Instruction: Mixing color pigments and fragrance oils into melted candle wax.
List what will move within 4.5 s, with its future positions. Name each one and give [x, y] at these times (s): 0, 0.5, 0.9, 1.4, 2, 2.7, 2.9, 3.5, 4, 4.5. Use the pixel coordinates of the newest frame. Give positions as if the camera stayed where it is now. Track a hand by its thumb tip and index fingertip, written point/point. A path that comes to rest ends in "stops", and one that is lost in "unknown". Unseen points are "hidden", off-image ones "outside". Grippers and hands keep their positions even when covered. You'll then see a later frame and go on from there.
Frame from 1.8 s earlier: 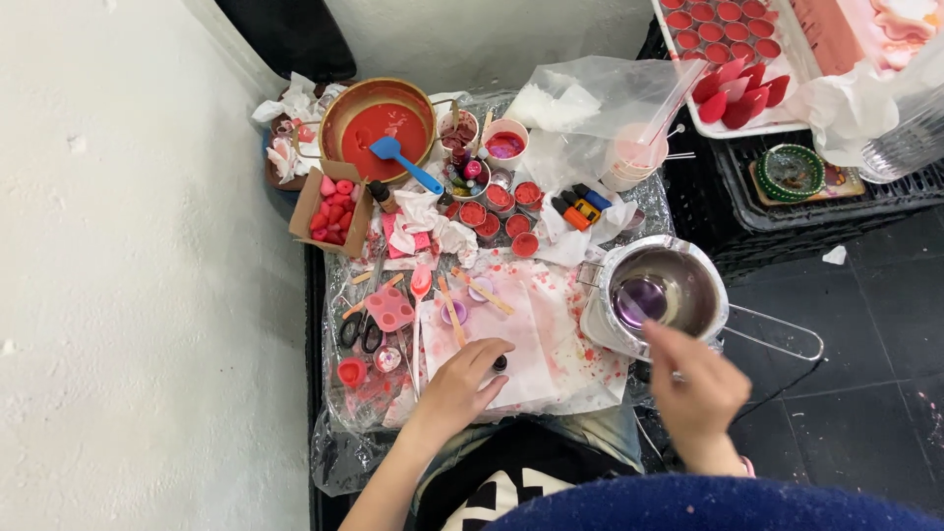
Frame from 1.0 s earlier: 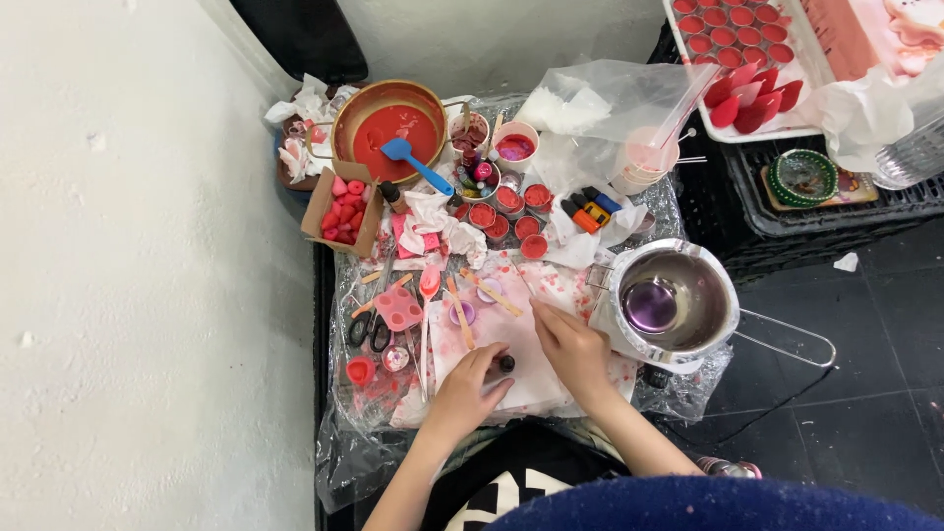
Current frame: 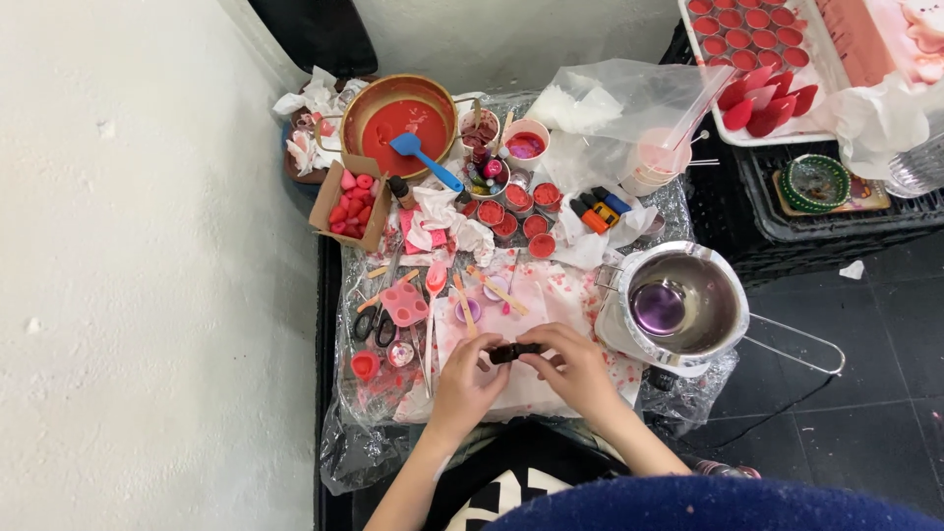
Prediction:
small black dye bottle: [513, 351] [520, 348] [510, 356] [504, 352] [562, 303] [569, 212] stops
blue silicone spatula: [425, 159] [425, 159] [425, 159] [425, 159] [425, 159] [425, 159] [425, 159] [425, 159] [415, 158] [419, 135]
left hand: [507, 365]/[497, 335] [511, 361]/[508, 337] [509, 368]/[507, 342] [506, 363]/[502, 339] [466, 354]/[447, 327] [394, 353]/[379, 334] [413, 349]/[403, 343] [395, 326]/[391, 319] [404, 277]/[403, 266] [420, 267]/[408, 247]
right hand: [524, 359]/[516, 337] [542, 347]/[538, 336] [532, 345]/[523, 362] [522, 346]/[520, 344] [570, 323]/[570, 291] [596, 188]/[573, 171] [574, 210]/[572, 190] [518, 293]/[507, 292] [458, 186]/[444, 174] [447, 127]/[443, 116]

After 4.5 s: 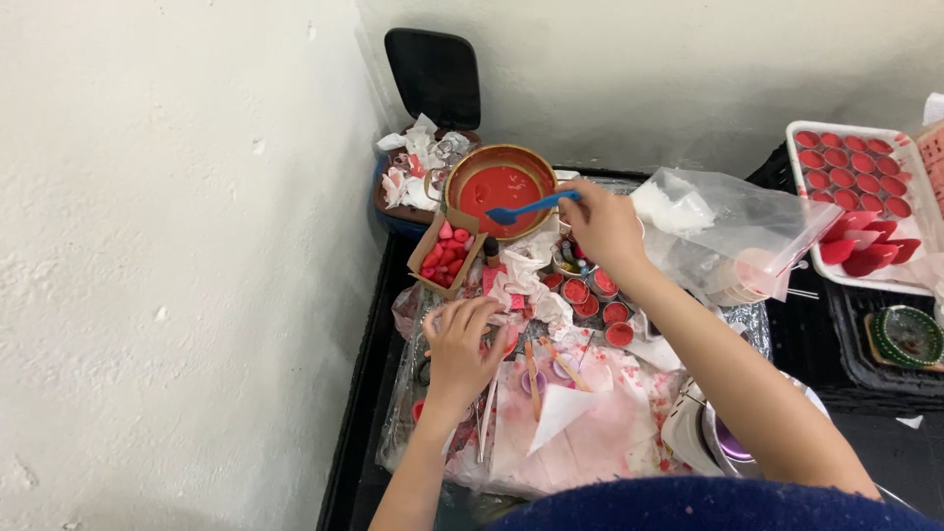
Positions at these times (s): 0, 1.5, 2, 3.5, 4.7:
blue silicone spatula: [534, 207] [610, 182] [902, 438] [882, 488] [854, 491]
left hand: [505, 330]/[500, 308] [514, 211]/[508, 197] [685, 429]/[692, 364] [665, 411]/[681, 377] [666, 415]/[678, 380]
right hand: [561, 205]/[558, 194] [670, 169]/[659, 166] outside outside outside

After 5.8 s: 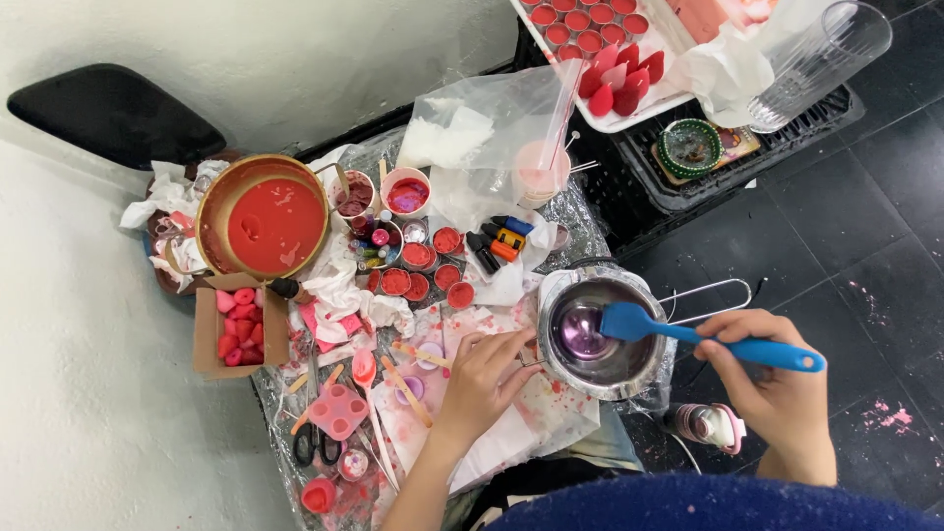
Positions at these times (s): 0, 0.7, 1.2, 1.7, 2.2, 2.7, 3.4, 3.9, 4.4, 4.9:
blue silicone spatula: [704, 338] [661, 308] [666, 333] [663, 343] [661, 342] [664, 337] [666, 337] [645, 345] [667, 338] [675, 330]
left hand: [540, 372]/[530, 330] [536, 372]/[537, 327] [561, 306]/[550, 273] [561, 290]/[552, 279] [566, 287]/[560, 277] [567, 289]/[559, 277] [573, 315]/[571, 307] [589, 410]/[560, 292] [607, 415]/[576, 277] [603, 413]/[571, 270]
right hand: [709, 344]/[723, 331] [670, 314]/[677, 309] [675, 340]/[681, 331] [669, 353]/[678, 343] [669, 351]/[675, 340] [673, 346]/[679, 335] [675, 345]/[685, 333] [656, 350]/[670, 347] [659, 356]/[658, 339] [676, 342]/[684, 323]

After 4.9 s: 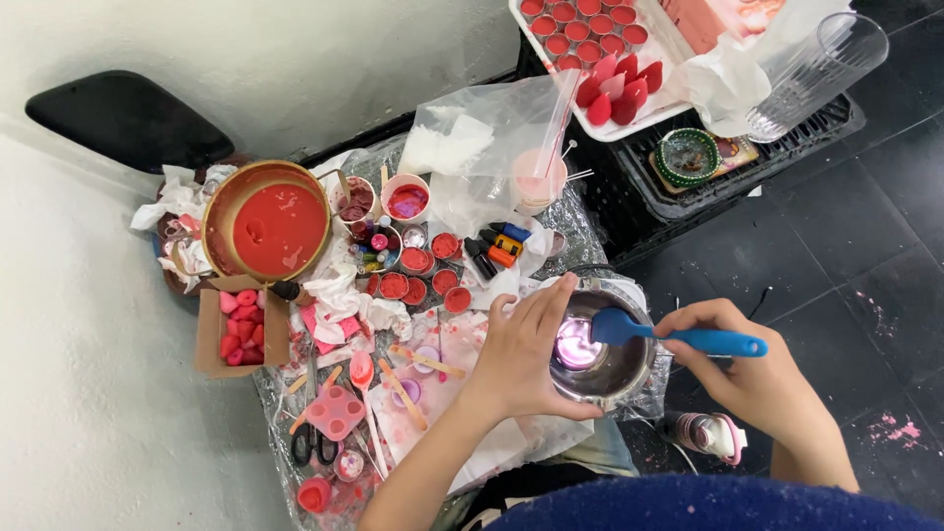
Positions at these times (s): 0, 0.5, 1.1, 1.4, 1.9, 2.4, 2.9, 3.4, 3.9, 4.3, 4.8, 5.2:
blue silicone spatula: [668, 335] [628, 319] [634, 322] [615, 344] [635, 347] [646, 356] [647, 351] [660, 347] [654, 345] [656, 356] [678, 361] [649, 348]
right hand: [670, 347]/[677, 328] [629, 333]/[636, 319] [639, 331]/[626, 317] [614, 356]/[602, 344] [631, 353]/[624, 357] [635, 367]/[635, 353] [648, 364]/[647, 358] [655, 367]/[655, 344] [648, 362]/[658, 351] [661, 390]/[667, 372] [684, 350]/[674, 368] [653, 344]/[649, 355]

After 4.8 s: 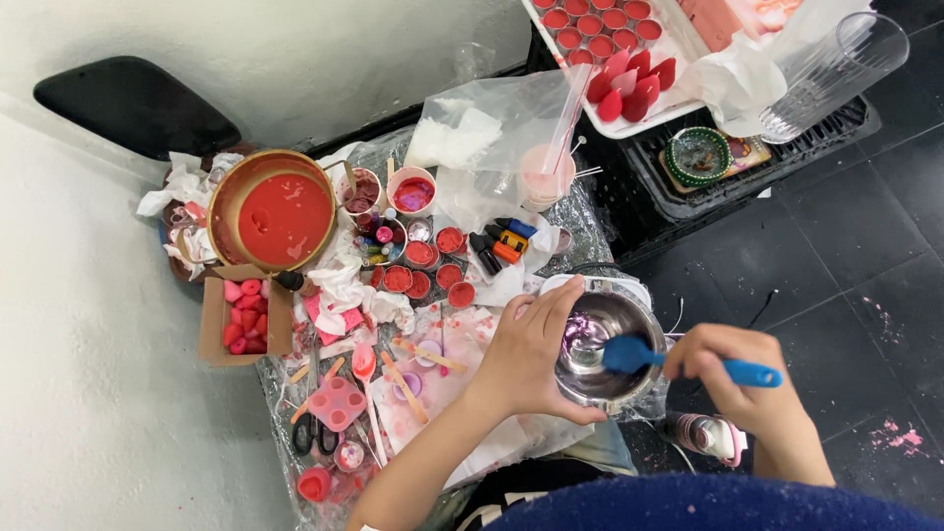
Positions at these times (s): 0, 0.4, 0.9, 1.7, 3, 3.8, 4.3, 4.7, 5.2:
blue silicone spatula: [686, 363] [657, 349] [675, 340] [621, 332] [659, 357] [637, 350] [655, 361] [684, 373] [672, 368]
left hand: [602, 419]/[573, 282] [600, 422]/[571, 281] [600, 417]/[579, 279] [584, 414]/[592, 276] [601, 415]/[579, 276] [619, 411]/[573, 279] [617, 409]/[569, 270] [604, 408]/[586, 269] [605, 411]/[591, 273]
right hand: [692, 352]/[681, 369] [661, 345]/[656, 356] [663, 346]/[682, 337] [610, 343]/[608, 331] [653, 370]/[647, 352] [628, 363]/[629, 345] [663, 362]/[656, 358] [697, 370]/[687, 384] [683, 355]/[675, 380]

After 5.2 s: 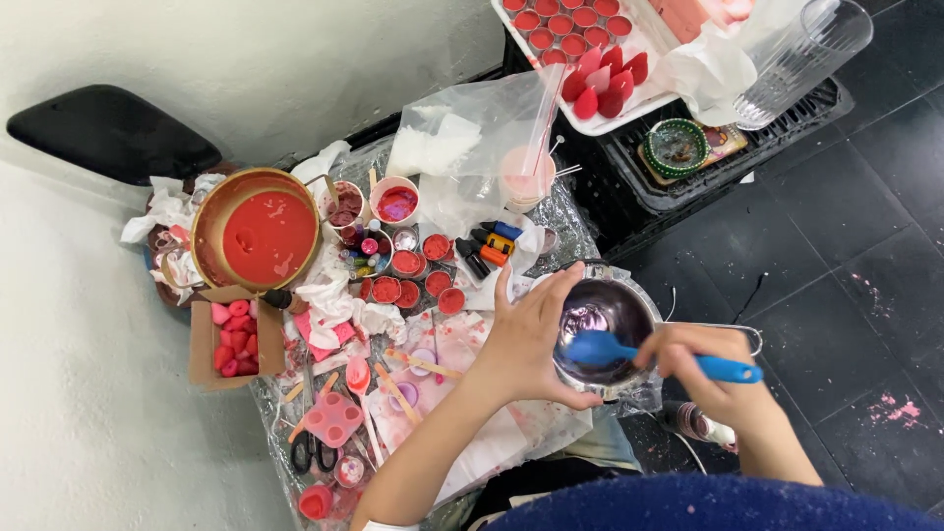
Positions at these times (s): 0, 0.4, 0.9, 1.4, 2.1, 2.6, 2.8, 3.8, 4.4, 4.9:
blue silicone spatula: [659, 358] [681, 336] [679, 335] [673, 335] [684, 338] [640, 323] [643, 319] [658, 319] [653, 358] [645, 338]
left hand: [596, 406]/[573, 269] [597, 406]/[572, 270] [596, 408]/[572, 272] [597, 408]/[574, 272] [598, 409]/[571, 270] [593, 412]/[580, 265] [611, 415]/[606, 262] [616, 410]/[608, 268] [580, 411]/[552, 264] [575, 406]/[546, 274]
right hand: [669, 346]/[664, 370] [692, 319]/[672, 344] [689, 312]/[679, 345] [680, 306]/[663, 336] [676, 344]/[683, 335] [639, 348]/[633, 328] [634, 340]/[627, 320] [647, 306]/[653, 307] [668, 358]/[664, 364] [647, 331]/[633, 340]

